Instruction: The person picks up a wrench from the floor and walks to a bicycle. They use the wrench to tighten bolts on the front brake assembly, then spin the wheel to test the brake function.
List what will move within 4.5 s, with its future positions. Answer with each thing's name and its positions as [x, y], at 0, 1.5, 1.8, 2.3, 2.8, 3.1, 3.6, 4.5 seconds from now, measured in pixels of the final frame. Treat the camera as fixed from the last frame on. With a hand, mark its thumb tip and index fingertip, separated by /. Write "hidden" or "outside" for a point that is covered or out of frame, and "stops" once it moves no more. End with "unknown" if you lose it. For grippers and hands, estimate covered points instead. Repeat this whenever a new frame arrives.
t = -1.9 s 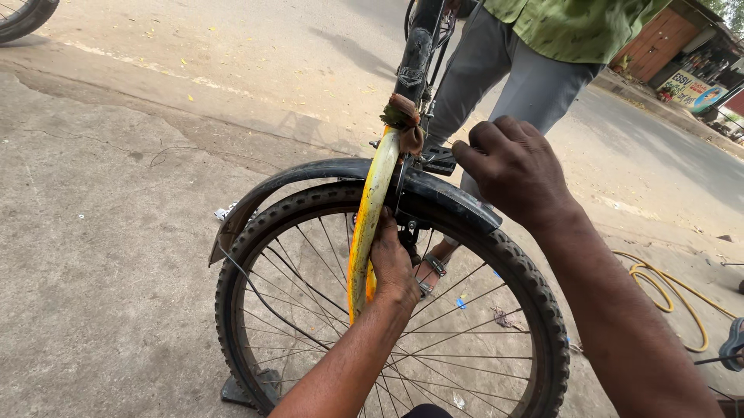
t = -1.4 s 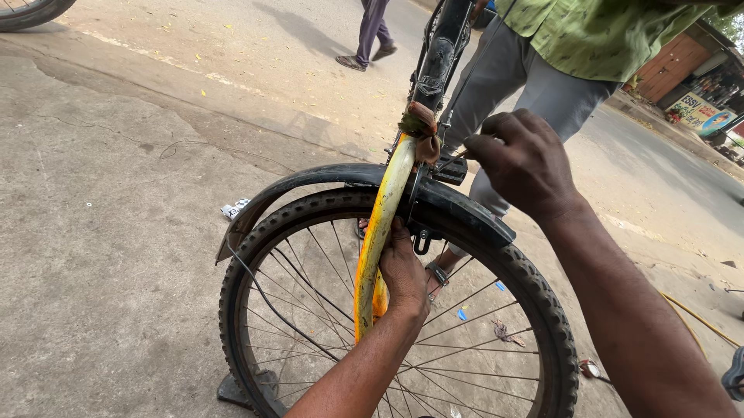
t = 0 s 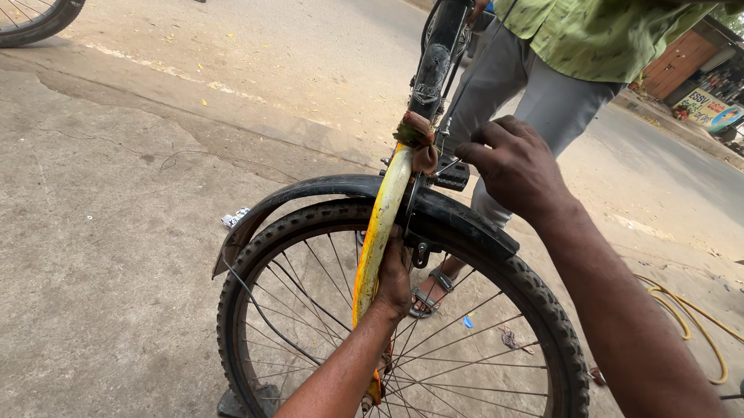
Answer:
small steel wrench: [450, 166] [448, 187] [466, 172] [451, 171] [435, 178] [455, 187] [604, 350] [498, 257]
black bicycle with yellow fork: [398, 192] [397, 189] [398, 191] [396, 194] [394, 194] [391, 190] [390, 194] [350, 150]
left hand: [392, 219]/[408, 213] [392, 221]/[406, 206] [392, 224]/[404, 208] [392, 228]/[399, 212] [390, 228]/[399, 212] [391, 223]/[408, 209] [412, 286]/[405, 260] [314, 182]/[289, 142]
right hand: [468, 164]/[457, 160] [459, 196]/[449, 193] [491, 167]/[479, 162] [475, 172]/[465, 158] [458, 179]/[451, 168] [467, 187]/[470, 180] [585, 358]/[578, 354] [492, 244]/[479, 269]

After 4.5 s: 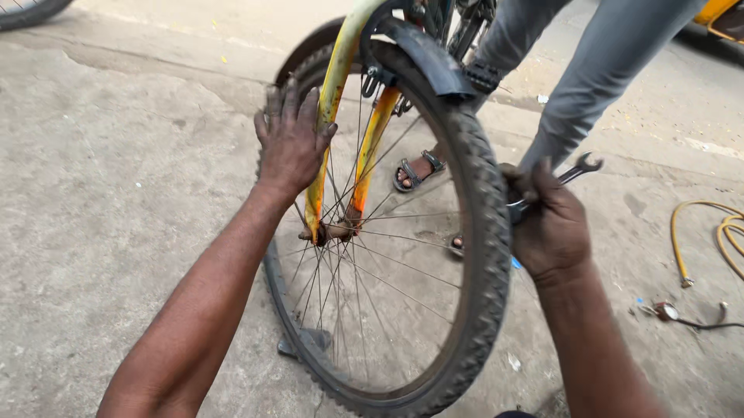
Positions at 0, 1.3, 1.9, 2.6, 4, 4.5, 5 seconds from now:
small steel wrench: [556, 185] [361, 133] [353, 132] [353, 147] [374, 170] [413, 131] [378, 69]
black bicycle with yellow fork: [378, 81] [383, 66] [379, 45] [356, 61] [369, 55] [371, 52] [368, 48]
left hand: [343, 121]/[311, 80] [172, 145]/[160, 67] [144, 146]/[92, 74] [332, 137]/[285, 108] [337, 91]/[317, 74] [339, 84]/[320, 69] [337, 80]/[316, 66]
right hand: [549, 170]/[533, 200] [362, 136]/[362, 125] [354, 134]/[352, 120] [344, 143]/[339, 136] [367, 161]/[361, 156] [395, 126]/[404, 116] [382, 68]/[387, 41]

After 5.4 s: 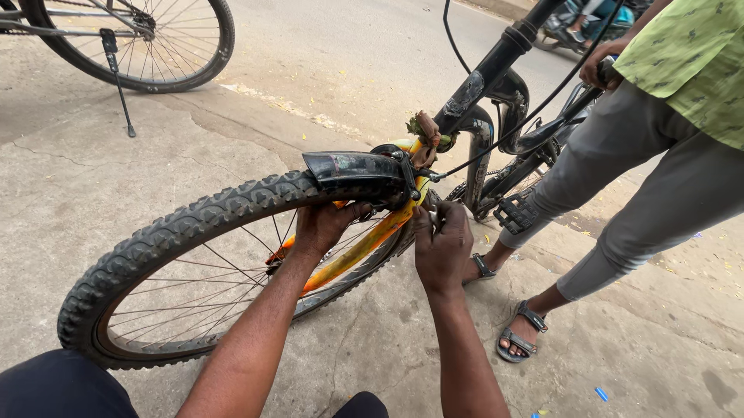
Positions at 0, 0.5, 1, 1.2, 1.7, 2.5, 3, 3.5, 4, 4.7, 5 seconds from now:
small steel wrench: [428, 209] [433, 203] [421, 208] [410, 206] [432, 200] [432, 211] [433, 198] [414, 211] [403, 293] [418, 333] [460, 276]
left hand: [373, 207]/[360, 189] [375, 208]/[363, 188] [376, 208]/[365, 189] [374, 208]/[363, 190] [377, 210]/[364, 191] [381, 211]/[363, 189] [384, 223]/[368, 193] [377, 219]/[365, 190] [359, 262]/[330, 207] [225, 262]/[194, 198] [218, 251]/[185, 195]
right hand: [416, 218]/[424, 219] [440, 205]/[440, 199] [418, 210]/[415, 206] [398, 215]/[390, 217] [442, 199]/[447, 205] [433, 219]/[432, 220] [444, 196]/[451, 204] [402, 213]/[401, 209] [399, 293]/[396, 299] [409, 324]/[389, 334] [443, 269]/[430, 266]

